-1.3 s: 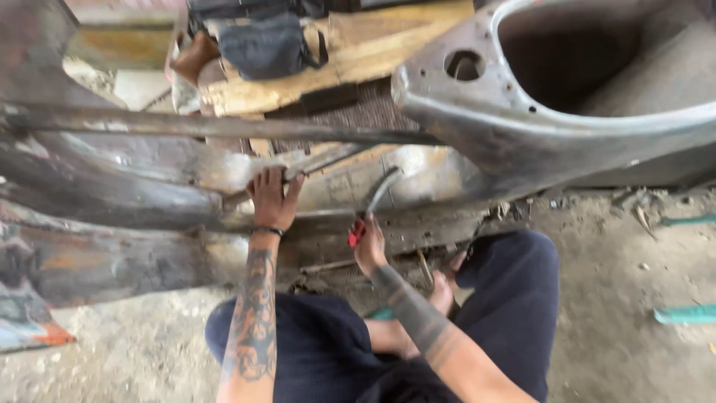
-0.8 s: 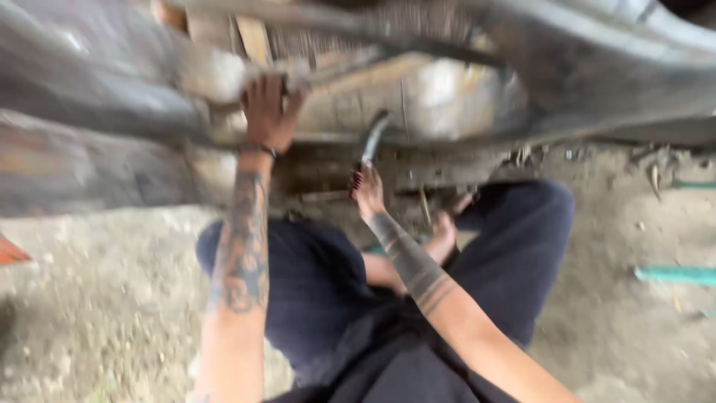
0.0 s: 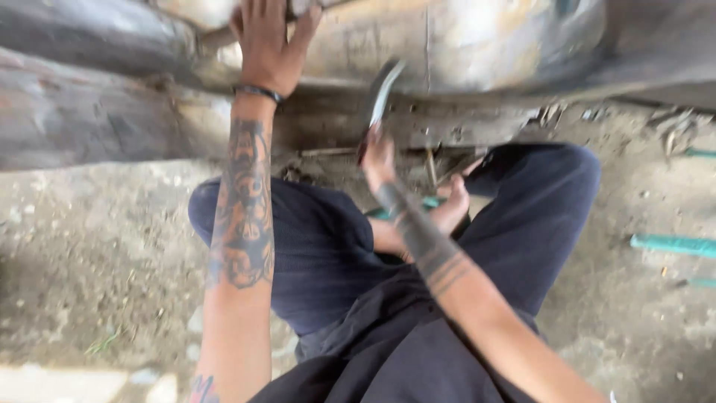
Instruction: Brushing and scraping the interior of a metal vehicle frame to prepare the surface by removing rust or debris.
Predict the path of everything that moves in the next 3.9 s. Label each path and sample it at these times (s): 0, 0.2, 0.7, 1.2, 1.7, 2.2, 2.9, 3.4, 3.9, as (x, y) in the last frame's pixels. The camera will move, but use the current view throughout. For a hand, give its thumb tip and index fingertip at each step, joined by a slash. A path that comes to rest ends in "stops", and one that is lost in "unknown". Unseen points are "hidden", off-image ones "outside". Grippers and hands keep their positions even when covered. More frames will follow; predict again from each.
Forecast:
red-handled wire brush: (377, 110) (383, 103) (405, 87) (398, 92) (391, 101) (397, 97) (426, 120) (413, 118) (401, 115)
left hand: (317, 11)/outside (318, 17)/outside (315, 12)/(298, 8) (316, 11)/(298, 8) (315, 12)/(297, 9) (314, 15)/(296, 8) (315, 13)/(298, 10) (313, 13)/(298, 8) (313, 7)/(294, 4)
right hand: (378, 123)/(368, 128) (391, 112)/(377, 131) (408, 122)/(409, 105) (404, 113)/(403, 112) (408, 112)/(408, 96) (408, 114)/(409, 108) (427, 130)/(431, 123) (414, 126)/(417, 126) (408, 122)/(412, 119)

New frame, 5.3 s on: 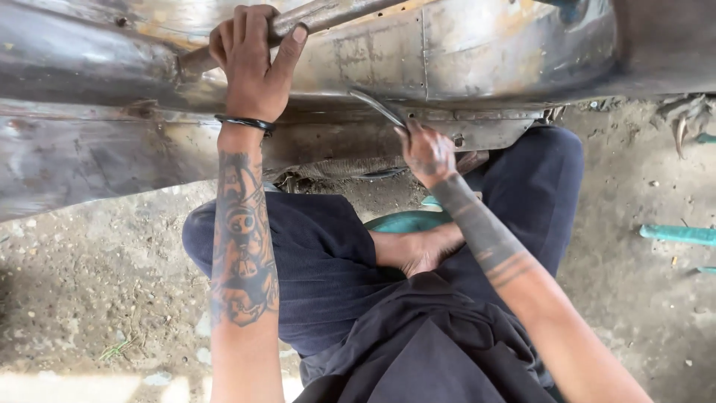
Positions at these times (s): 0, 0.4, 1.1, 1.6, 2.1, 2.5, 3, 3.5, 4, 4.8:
red-handled wire brush: (393, 118) (400, 112) (404, 124) (439, 134) (412, 134) (432, 139) (464, 148) (496, 160) (493, 156) (430, 137)
left hand: (302, 34)/(285, 29) (302, 34)/(284, 26) (305, 33)/outside (303, 34)/(288, 22) (304, 37)/(290, 15) (303, 35)/(287, 26) (318, 55)/(275, 21) (392, 137)/(390, 89) (404, 143)/(406, 103) (388, 124)/(350, 70)
right hand: (407, 131)/(412, 129) (412, 127)/(418, 122) (414, 139)/(422, 138) (436, 145)/(446, 150) (421, 143)/(431, 146) (435, 151)/(444, 155) (464, 159)/(453, 166) (501, 172)/(480, 176) (498, 171)/(477, 175) (432, 150)/(422, 157)

